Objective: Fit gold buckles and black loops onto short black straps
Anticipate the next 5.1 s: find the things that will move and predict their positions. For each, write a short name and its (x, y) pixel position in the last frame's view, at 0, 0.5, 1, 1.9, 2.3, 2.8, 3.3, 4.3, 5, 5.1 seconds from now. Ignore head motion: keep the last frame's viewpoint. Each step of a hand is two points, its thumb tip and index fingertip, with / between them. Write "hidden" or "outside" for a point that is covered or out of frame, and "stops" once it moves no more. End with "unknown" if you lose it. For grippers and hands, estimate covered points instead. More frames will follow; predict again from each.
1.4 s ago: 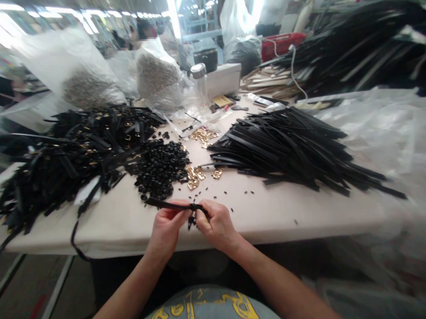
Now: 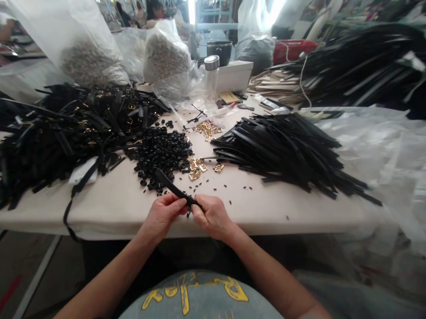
short black strap with fitted buckle: (180, 193) (130, 165) hidden hidden hidden hidden hidden hidden hidden hidden
short black strap: hidden hidden hidden (191, 208) (196, 218) (193, 221) (195, 220) (218, 206) stops
small black loop: hidden hidden hidden hidden hidden hidden hidden (177, 166) (176, 170) (176, 178)
left hand: (187, 201)/(184, 201) (144, 172)/(138, 175) unknown
right hand: (194, 206)/(198, 216) (220, 187)/(217, 175) (226, 161)/(225, 161) (199, 214)/(199, 203) (193, 223)/(192, 212) (194, 223)/(194, 224) (194, 223)/(192, 219) (212, 205)/(214, 211) (213, 202)/(214, 208) (209, 200)/(210, 205)

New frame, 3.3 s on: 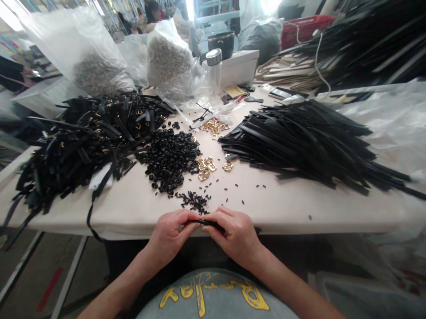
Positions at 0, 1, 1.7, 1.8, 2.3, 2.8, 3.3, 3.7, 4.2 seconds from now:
short black strap: (206, 222) (229, 207) (232, 205) (229, 204) (214, 209) (197, 224) (195, 216) (203, 213) (206, 213)
small black loop: hidden (185, 167) (184, 172) (185, 180) (189, 200) (194, 225) (193, 216) (199, 209) (202, 209)
left hand: (199, 223)/(203, 221) (187, 169)/(189, 168) (185, 175)/(182, 170) (185, 185)/(182, 179) (187, 203)/(188, 193) (192, 227)/(197, 222) (190, 218)/(194, 215) (198, 214)/(197, 205) (201, 208)/(197, 200)
right hand: (205, 226)/(203, 221) (223, 205)/(225, 212) (224, 203)/(225, 209) (220, 202)/(221, 206) (201, 206)/(201, 212) (201, 214)/(194, 202) (194, 219)/(190, 217) (204, 219)/(207, 226) (208, 216)/(208, 221)

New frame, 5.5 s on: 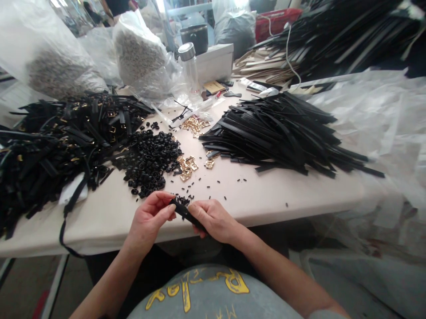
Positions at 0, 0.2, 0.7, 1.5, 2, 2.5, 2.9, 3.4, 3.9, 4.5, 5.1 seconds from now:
short black strap: (189, 216) (187, 209) (199, 204) (205, 194) (205, 211) (207, 223) (198, 207) (196, 213) (194, 212) (189, 211) (181, 209)
gold buckle: hidden hidden hidden (183, 173) (180, 195) (180, 208) (174, 209) (178, 205) (183, 208) stops
left hand: (173, 205)/(171, 200) (177, 205)/(174, 200) (181, 188)/(179, 184) (187, 175)/(183, 174) (179, 196)/(177, 194) (177, 208)/(177, 203) (175, 213)/(173, 214) (175, 205)/(174, 208) (186, 216)/(184, 203) (181, 213)/(178, 205) (183, 213)/(178, 208)
right hand: (186, 209)/(192, 225) (184, 214)/(187, 216) (191, 207)/(192, 206) (201, 191)/(203, 196) (195, 199)/(198, 207) (191, 206)/(193, 214) (196, 207)/(200, 211) (189, 216)/(186, 216) (188, 215)/(184, 214) (188, 218)/(187, 216) (182, 220)/(182, 223)

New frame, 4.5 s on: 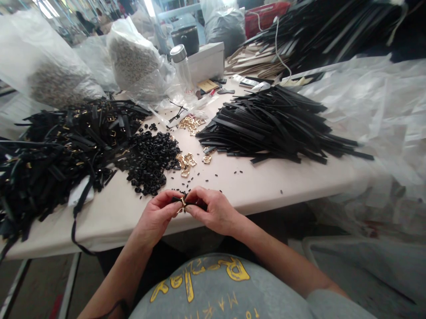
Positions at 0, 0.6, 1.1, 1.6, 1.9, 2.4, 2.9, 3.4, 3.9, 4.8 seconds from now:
short black strap: (189, 202) (181, 200) (182, 202) (183, 203) (179, 204) (181, 202) (187, 216) (176, 213) (186, 184) (182, 164)
gold buckle: (183, 203) (184, 202) (182, 201) (187, 202) (184, 203) (185, 202) (183, 213) (180, 208) (183, 192) (190, 186)
left hand: (181, 204)/(178, 198) (183, 203)/(178, 200) (181, 203)/(180, 201) (186, 204)/(183, 203) (180, 206)/(179, 205) (181, 205)/(176, 204) (183, 215)/(185, 203) (175, 211)/(177, 208) (180, 195)/(180, 195) (158, 170)/(158, 169)
right hand: (188, 208)/(187, 207) (182, 210)/(183, 214) (188, 209)/(185, 212) (187, 210)/(188, 215) (184, 210)/(188, 217) (185, 205)/(193, 214) (185, 214)/(188, 221) (182, 203)/(196, 207) (179, 200)/(181, 196) (189, 183)/(188, 189)

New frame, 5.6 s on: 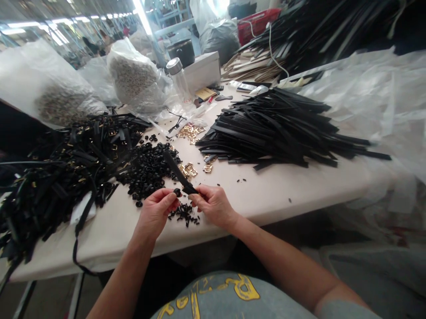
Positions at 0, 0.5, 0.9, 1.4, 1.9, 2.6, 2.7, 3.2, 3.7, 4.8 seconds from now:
short black strap: (183, 180) (182, 181) (177, 186) (183, 190) (180, 193) (178, 196) stops
small black loop: (177, 192) (183, 191) (185, 198) (187, 200) (186, 202) (184, 204) (185, 203) (180, 205) stops
left hand: (176, 194)/(174, 194) (181, 193)/(178, 194) (185, 203)/(182, 197) (185, 206)/(183, 200) (184, 207)/(183, 202) (183, 208)/(179, 204) (183, 209)/(181, 204) (178, 208)/(173, 204) (180, 209)/(175, 204) (176, 211)/(177, 206)
right hand: (190, 196)/(192, 203) (189, 198)/(193, 207) (189, 202)/(192, 209) (191, 202)/(202, 212) (187, 208)/(195, 213) stops

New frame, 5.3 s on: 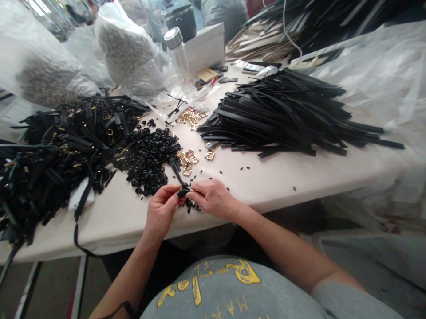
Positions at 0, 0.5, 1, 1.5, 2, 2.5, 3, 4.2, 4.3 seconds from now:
short black strap: (180, 182) (178, 182) (180, 182) (178, 184) (169, 189) (162, 195) (165, 200) (170, 184) (170, 186)
left hand: (180, 194)/(178, 190) (179, 194)/(175, 190) (185, 198)/(183, 192) (188, 201)/(187, 199) (192, 200)/(191, 190) (180, 197)/(184, 188) (186, 195)/(190, 188) (177, 189)/(184, 188) (176, 189)/(182, 188)
right hand: (187, 195)/(198, 201) (189, 196)/(196, 202) (188, 196)/(195, 202) (187, 196)/(199, 202) (190, 197)/(192, 205) (191, 193)/(202, 202) (190, 198)/(197, 205) (187, 192)/(191, 200) (187, 192)/(188, 197)

